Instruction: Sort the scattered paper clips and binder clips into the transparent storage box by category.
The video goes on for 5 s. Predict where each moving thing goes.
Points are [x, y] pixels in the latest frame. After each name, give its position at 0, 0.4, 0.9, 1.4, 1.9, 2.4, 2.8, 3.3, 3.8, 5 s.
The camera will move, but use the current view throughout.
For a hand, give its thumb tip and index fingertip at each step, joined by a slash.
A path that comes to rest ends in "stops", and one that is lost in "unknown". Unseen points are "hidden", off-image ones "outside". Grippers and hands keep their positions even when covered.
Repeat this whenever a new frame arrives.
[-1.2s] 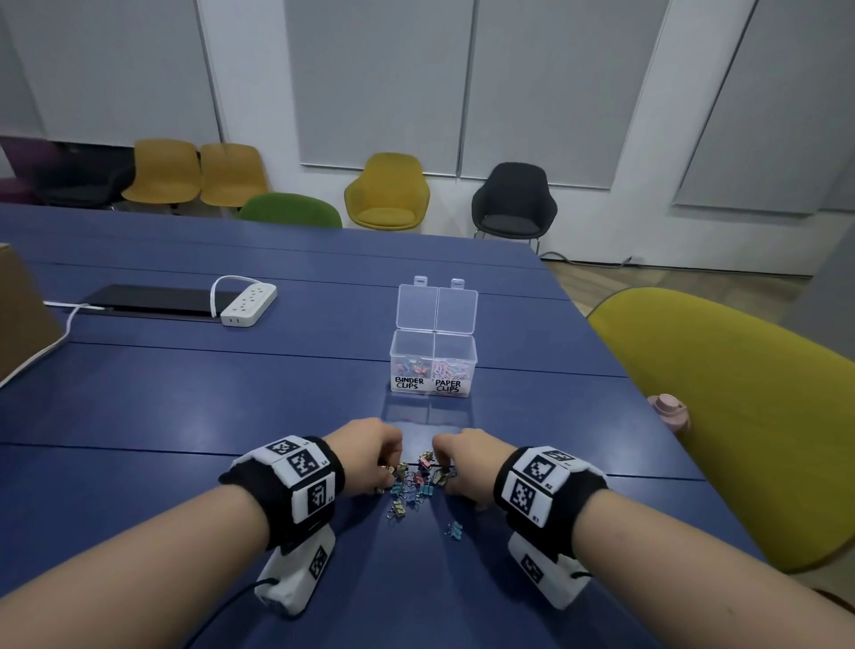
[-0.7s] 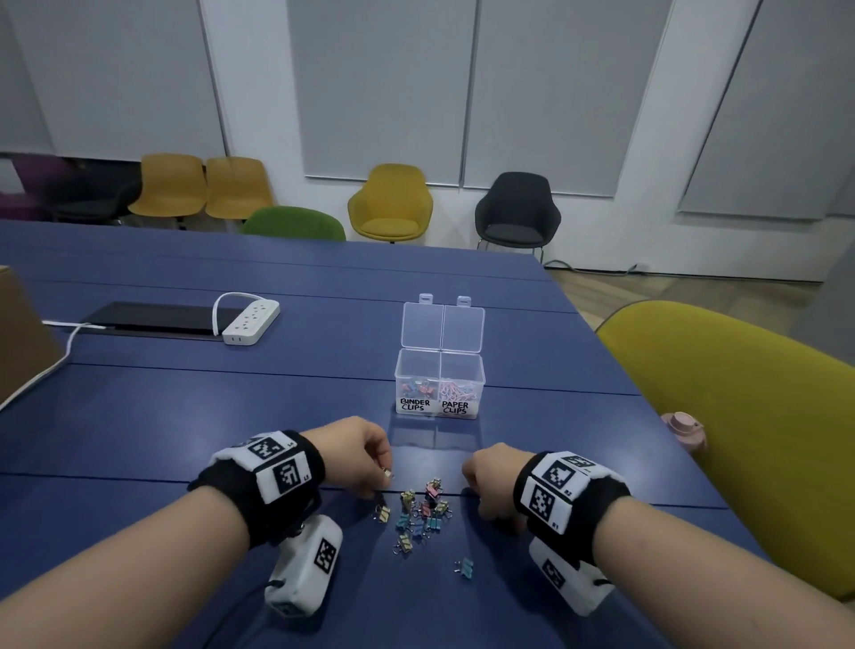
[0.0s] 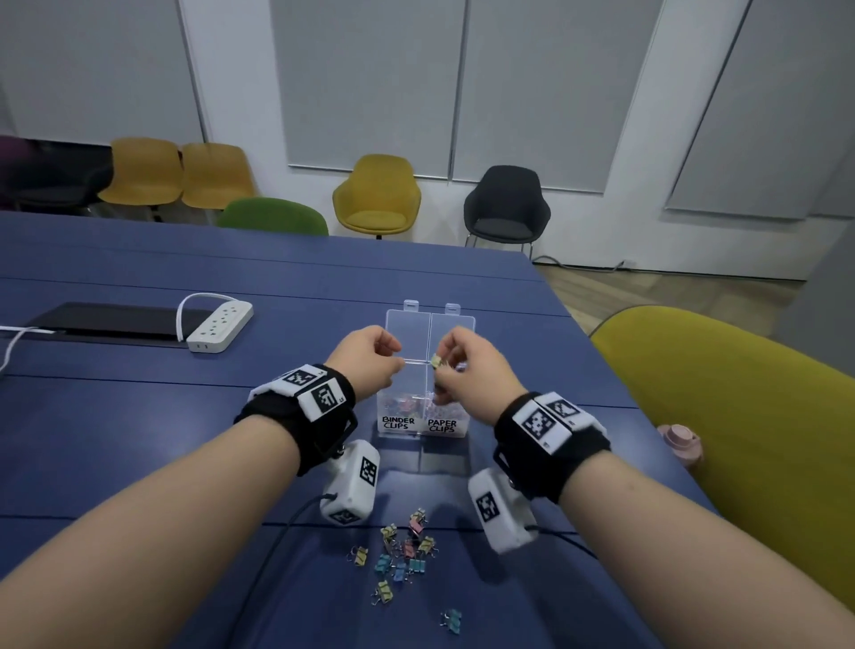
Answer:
small bunch of yellow binder clips: hidden hidden hidden hidden [323, 462] [335, 502] [398, 366] hidden hidden hidden
left hand: [402, 359]/[401, 351] [388, 456]/[379, 445] [395, 572]/[395, 515] [364, 545]/[374, 535] [340, 451]/[327, 443] [350, 499]/[362, 489] [413, 343]/[417, 339] [372, 411]/[371, 405] [372, 571]/[416, 528] [373, 614]/[364, 578]
right hand: [441, 369]/[441, 367] [433, 383]/[419, 373] [417, 555]/[404, 519] [470, 534]/[457, 529] [489, 494]/[500, 488] [488, 523]/[466, 524] [444, 392]/[442, 402] [426, 350]/[406, 351] [422, 507]/[408, 505] [396, 604]/[388, 591]

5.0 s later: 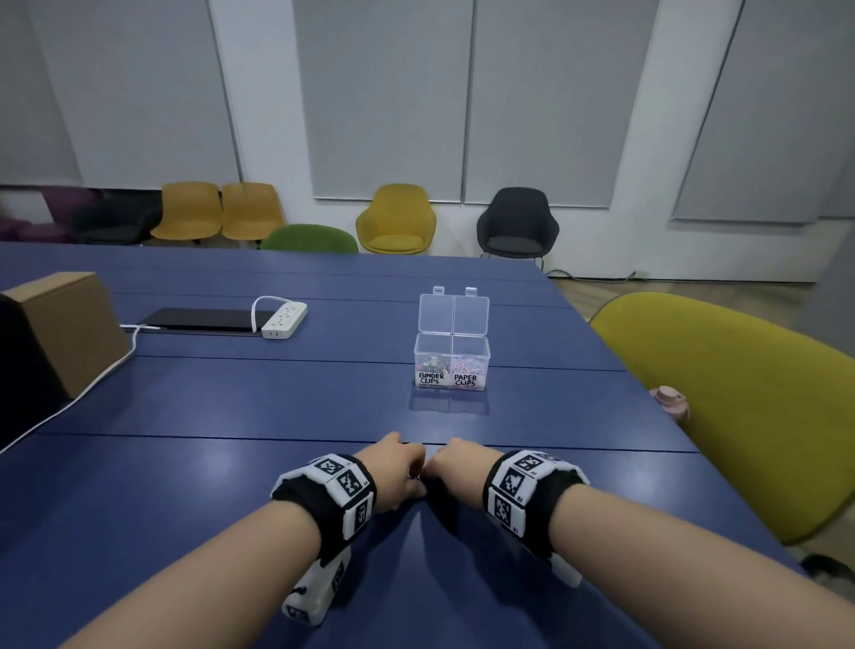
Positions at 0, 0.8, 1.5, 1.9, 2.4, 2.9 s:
left hand: [423, 488]/[415, 470] [398, 481]/[406, 477] [398, 474]/[400, 473] [408, 380]/[406, 365] [427, 337]/[438, 330] [410, 352]/[422, 357]
right hand: [439, 482]/[432, 481] [483, 457]/[480, 458] [478, 470]/[479, 453] [480, 422]/[491, 410] [463, 360]/[475, 350] [430, 340]/[436, 328]

